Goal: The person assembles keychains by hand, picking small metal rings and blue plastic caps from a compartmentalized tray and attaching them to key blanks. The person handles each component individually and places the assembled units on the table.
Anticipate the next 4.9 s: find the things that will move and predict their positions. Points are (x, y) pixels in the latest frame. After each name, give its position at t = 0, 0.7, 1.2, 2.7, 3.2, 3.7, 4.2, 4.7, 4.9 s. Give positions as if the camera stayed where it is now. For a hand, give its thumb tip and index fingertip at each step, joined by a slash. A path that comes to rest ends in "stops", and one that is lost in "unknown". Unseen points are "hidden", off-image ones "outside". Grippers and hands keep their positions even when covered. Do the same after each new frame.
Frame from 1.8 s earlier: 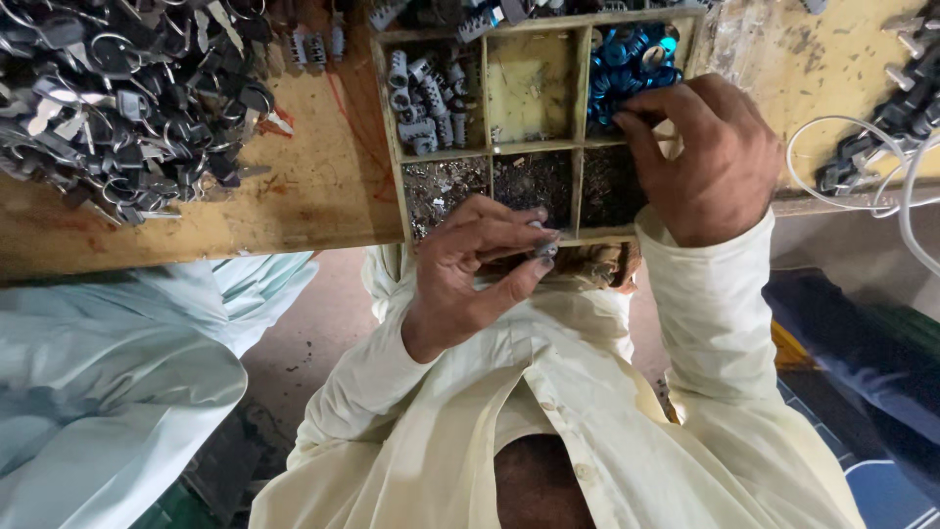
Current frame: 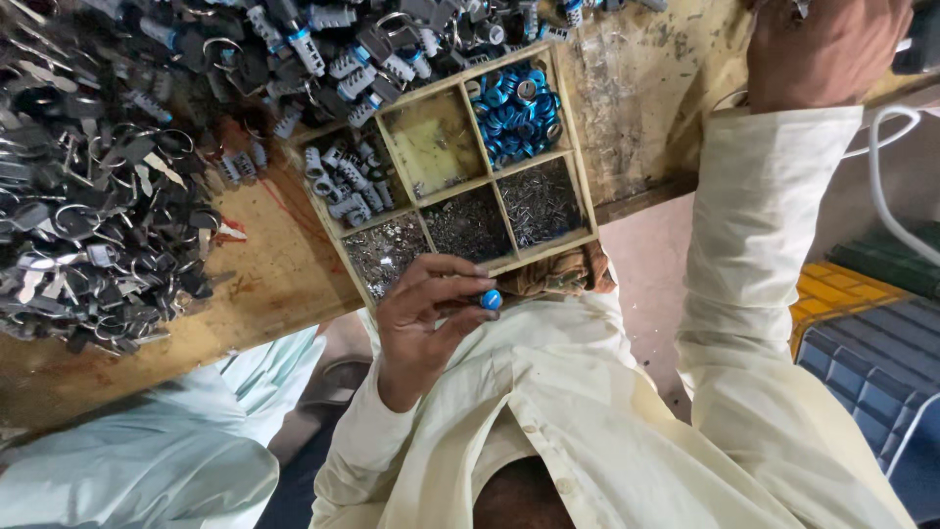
grey lock cylinder: hidden (477, 296) (491, 308) (628, 88) stops
blue cap: (491, 300) (496, 288) hidden (630, 106) stops
black-headed keys on a ring: hidden (515, 284) (513, 302) (635, 128) stops
tiny metal lock plate: hidden hidden hidden (427, 296) (431, 287) (466, 278) (487, 276) (459, 296) (450, 288)
thin metal pick tool: hidden hidden hidden hidden (510, 270) (489, 272) hidden hidden hidden
left hand: (490, 314)/(485, 288) (471, 319)/(469, 291) (474, 336)/(469, 290) (419, 298)/(401, 291) (423, 293)/(415, 279) (457, 290)/(460, 272) (470, 292)/(475, 273) (449, 315)/(459, 288) (442, 318)/(449, 292)
right hand: (793, 14)/outside (532, 291)/(502, 287) (530, 300)/(525, 287) (483, 273)/(476, 257) (490, 276)/(478, 253) (509, 281)/(509, 268) (509, 278)/(505, 273) (512, 236)/(512, 221) (513, 237)/(517, 221)

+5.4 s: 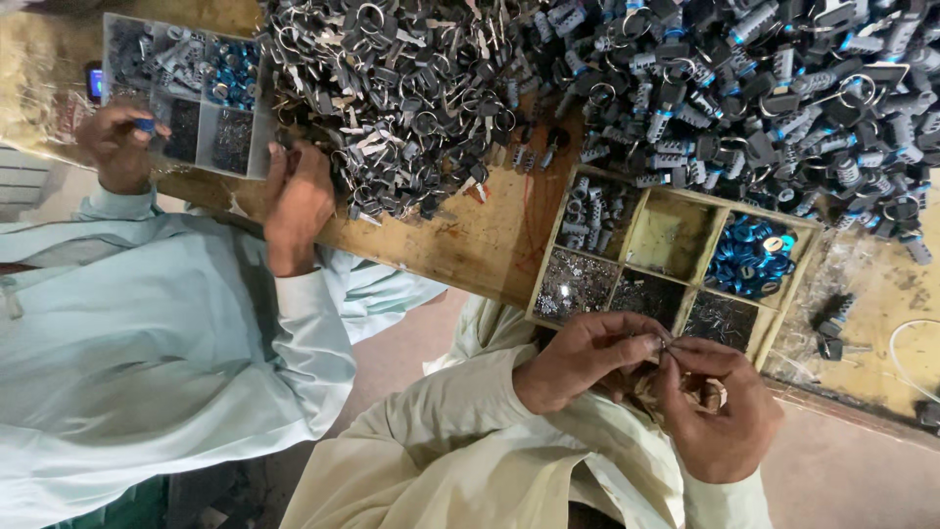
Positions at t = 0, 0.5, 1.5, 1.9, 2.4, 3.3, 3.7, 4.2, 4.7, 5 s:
grey lock cylinder: hidden hidden hidden hidden (612, 211) (646, 356) (641, 349) (630, 345) (644, 337) (663, 369)
tiny metal lock plate: (662, 342) (660, 340) hidden hidden (580, 293) (638, 345) (632, 344) hidden hidden hidden
thin metal pick tool: (709, 388) (688, 378) (658, 351) (646, 340) hidden hidden hidden hidden hidden (702, 363)
left hand: (645, 343)/(664, 340) (640, 340)/(658, 335) (624, 357)/(631, 343) (594, 324)/(607, 321) (573, 298)/(574, 288) (622, 346)/(620, 337) (621, 354)/(611, 338) (616, 353)/(605, 334) (634, 348)/(634, 324) (645, 374)/(664, 350)
right hand: (666, 362)/(685, 358) (663, 355)/(679, 354) (648, 361)/(649, 352) (631, 325)/(634, 310) (614, 216)/(626, 204) (655, 364)/(664, 348) (655, 353)/(660, 338) (647, 356)/(648, 337) (651, 350)/(665, 328) (644, 369)/(671, 368)

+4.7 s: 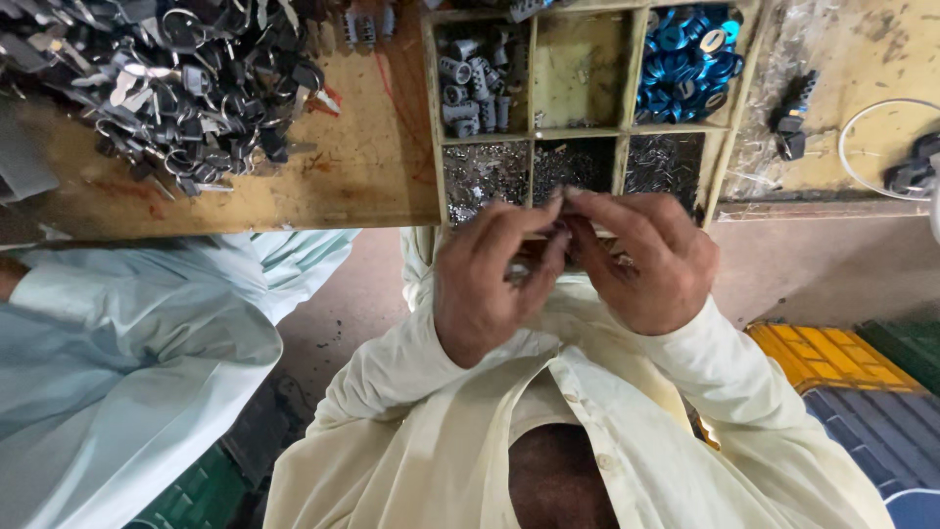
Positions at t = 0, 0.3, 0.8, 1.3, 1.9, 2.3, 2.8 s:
grey lock cylinder: (809, 85) (809, 85) (809, 85) (809, 85) (809, 85) (809, 85) (583, 205)
blue cap: (802, 106) (802, 106) (802, 106) (802, 106) (802, 106) (802, 106) (610, 209)
black-headed keys on a ring: (790, 135) (790, 135) (790, 135) (790, 135) (790, 135) (790, 135) (644, 223)
grey lock cylinder: (562, 220) (591, 257) (591, 239) (579, 242) (579, 288) (597, 258) hidden
blue cap: hidden hidden (708, 92) (608, 223) (593, 293) (613, 261) (616, 257)
thin metal pick tool: hidden (637, 232) (731, 125) hidden hidden hidden hidden
left hand: (554, 238)/(544, 212) (572, 271)/(587, 234) (578, 261)/(595, 224) (567, 253)/(595, 232) (580, 308)/(598, 265) (603, 283)/(614, 249) (600, 267)/(613, 238)
right hand: (578, 228)/(583, 202) (573, 257)/(599, 255) (696, 114)/(721, 112) (612, 240)/(629, 209) (614, 300)/(608, 246) (778, 174)/(824, 128) (674, 257)/(720, 230)

